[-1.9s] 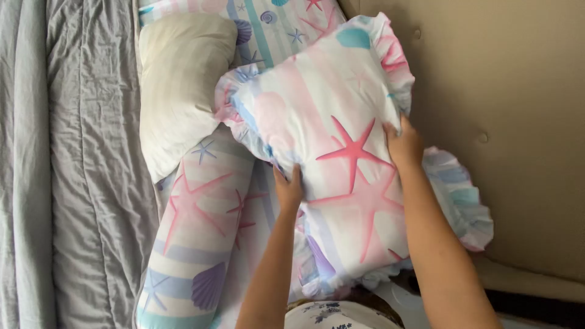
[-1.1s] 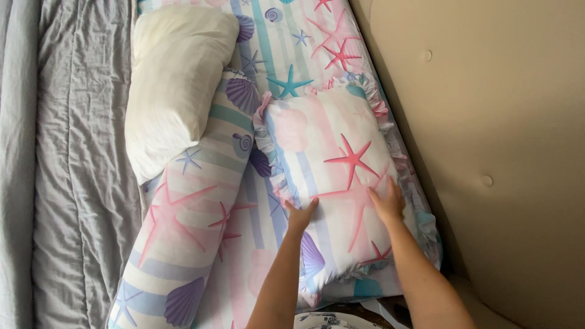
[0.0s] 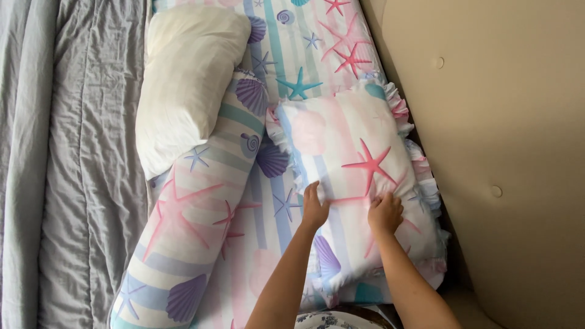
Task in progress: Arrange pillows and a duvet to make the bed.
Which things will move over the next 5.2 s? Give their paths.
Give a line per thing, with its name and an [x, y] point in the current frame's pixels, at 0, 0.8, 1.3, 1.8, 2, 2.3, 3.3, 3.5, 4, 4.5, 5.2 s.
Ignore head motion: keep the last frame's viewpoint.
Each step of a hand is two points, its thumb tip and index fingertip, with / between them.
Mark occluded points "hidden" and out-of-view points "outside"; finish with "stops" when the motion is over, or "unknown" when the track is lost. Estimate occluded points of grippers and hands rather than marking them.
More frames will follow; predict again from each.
ruffled starfish-print pillow: [356, 183] [375, 183] stops
starfish-print bolster: [192, 206] [192, 206] [192, 206] [188, 208] [189, 209] [196, 206] [241, 223] [251, 219] [276, 201] [287, 188] [281, 193]
left hand: [327, 199]/[318, 180] [249, 234]/[231, 208] [155, 291]/[131, 262] [141, 285]/[120, 277] [145, 283]/[125, 284] [137, 279]/[140, 289] [208, 266]/[209, 263] [252, 265]/[230, 254] [273, 241]/[268, 228] [294, 223]/[280, 193] [250, 220]/[260, 231]
right hand: [375, 198]/[380, 196] [262, 230]/[265, 204] [157, 291]/[168, 264] [155, 285]/[187, 261] [159, 297]/[194, 280] [187, 282]/[198, 287] [223, 284]/[253, 245] [256, 259]/[280, 235] [274, 240]/[289, 214] [296, 221]/[317, 197] [301, 214]/[309, 223]

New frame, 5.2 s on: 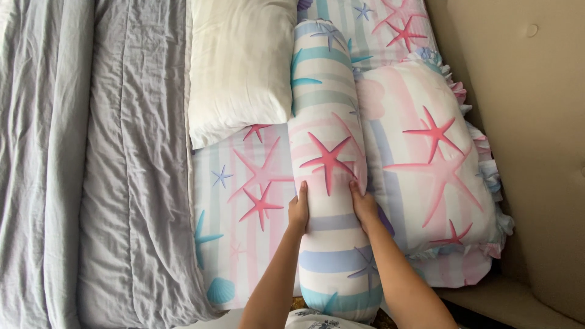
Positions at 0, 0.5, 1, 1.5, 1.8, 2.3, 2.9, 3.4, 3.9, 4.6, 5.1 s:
starfish-print bolster: [329, 160] [343, 161] [270, 156] [231, 208] [228, 205] [213, 199] [226, 171] [230, 173] [158, 170] stops
left hand: [303, 182]/[307, 197] [287, 191]/[317, 186] [253, 207]/[268, 194] [238, 245]/[247, 245] [259, 242]/[257, 224] [287, 229]/[283, 206] [258, 205]/[252, 176] [238, 203]/[236, 173] [195, 247]/[183, 222] outside outside
right hand: [352, 181]/[356, 193] [349, 208]/[353, 224] [302, 248]/[315, 251] [272, 250]/[284, 229] [272, 229]/[283, 215] [351, 230]/[345, 238] [296, 191]/[304, 163] [269, 206]/[262, 171] [236, 227]/[226, 203] [128, 313]/[106, 292] outside

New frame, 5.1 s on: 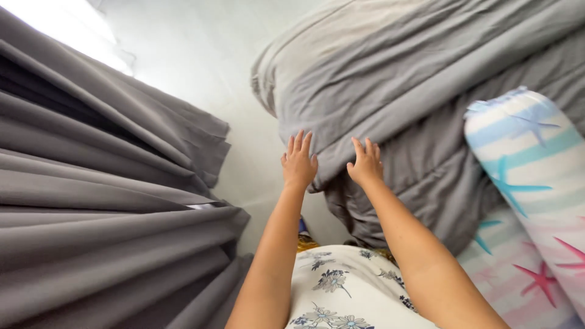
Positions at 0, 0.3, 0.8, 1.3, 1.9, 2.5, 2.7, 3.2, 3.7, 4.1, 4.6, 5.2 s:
grey and beige duvet: [411, 101] [411, 101] [411, 101] [411, 101] [411, 101] [411, 101] [411, 101] [411, 101] [411, 101] [411, 101] [411, 101] outside
left hand: [316, 158]/[310, 132] [272, 109]/[268, 84] [244, 8]/outside outside outside outside outside outside outside outside outside outside
right hand: [348, 165]/[354, 137] [289, 114]/[293, 88] [266, 24]/[278, 3] outside outside outside outside outside outside outside outside outside

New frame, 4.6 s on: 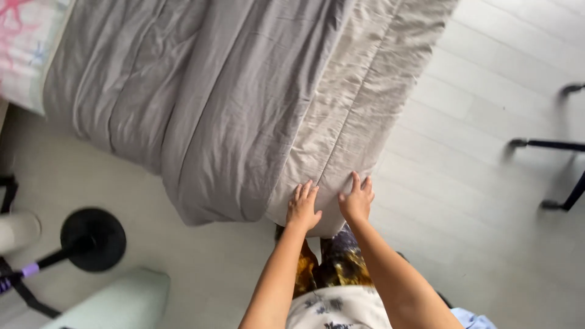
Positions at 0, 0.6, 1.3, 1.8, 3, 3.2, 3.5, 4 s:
grey and beige duvet: [238, 101] [258, 94] [247, 77] [231, 65] [79, 155] [9, 143] stops
left hand: [321, 213]/[316, 186] [344, 231]/[343, 229] [260, 168]/[250, 155] [208, 122]/[182, 101] [161, 170]/[148, 150] [156, 179]/[152, 146] [131, 150]/[124, 119] outside
right hand: [339, 195]/[355, 171] [357, 225]/[358, 221] [288, 193]/[306, 178] [278, 144]/[306, 143] [245, 224]/[256, 207] [223, 215]/[242, 200] [189, 179]/[200, 155] [62, 64]/[52, 20]

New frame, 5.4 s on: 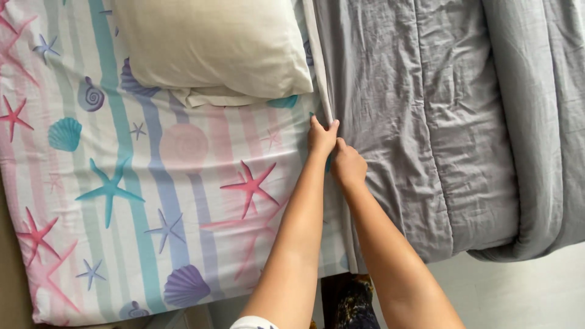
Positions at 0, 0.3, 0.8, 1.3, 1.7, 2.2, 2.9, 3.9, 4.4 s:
cream pillow: [215, 46] [215, 46] [215, 46] outside outside [229, 55] [216, 81] [255, 155] [242, 154]
grey and beige duvet: [457, 128] [469, 120] [454, 48] stops
left hand: [337, 120]/[313, 114] [315, 136]/[313, 142] [241, 75]/[214, 56] [194, 33]/[187, 65] [175, 41]/[128, 18] [203, 118]/[166, 111] [174, 141]/[177, 165] [226, 171]/[189, 168] [184, 148]/[192, 159]
right hand: [334, 151]/[337, 138] [335, 180]/[330, 160] [284, 72]/[296, 53] [246, 37]/[269, 45] [251, 78]/[249, 71] [327, 111]/[343, 110] [321, 116]/[327, 119] [311, 154]/[313, 157] [299, 125]/[298, 122]

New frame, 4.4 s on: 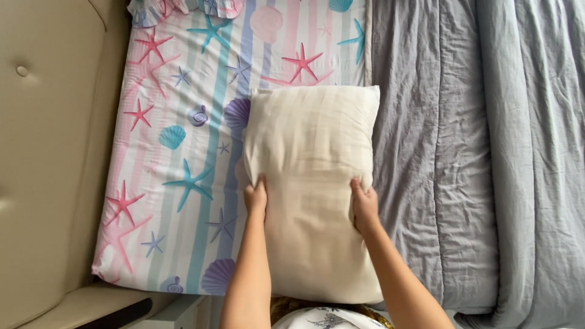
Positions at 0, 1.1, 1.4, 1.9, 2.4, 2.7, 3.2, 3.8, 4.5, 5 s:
cream pillow: [313, 190] [279, 215] [256, 217] [161, 213] [141, 145] [157, 154] [121, 125] [138, 132] [139, 136] [146, 130]
left hand: [263, 174]/[261, 182] [225, 201]/[218, 205] [213, 235]/[201, 232] [109, 182]/[119, 180] [90, 164]/[78, 167] [112, 180]/[106, 186] [48, 121]/[58, 122] [142, 161]/[128, 144] [98, 167]/[79, 161] [119, 169]/[98, 173]
right hand: [353, 181]/[351, 178] [321, 201]/[324, 201] [280, 236]/[291, 235] [214, 207]/[221, 200] [189, 153]/[198, 158] [196, 166]/[220, 159] [184, 124]/[187, 129] [163, 172]/[182, 152] [171, 181]/[198, 169] [202, 174]/[212, 168]

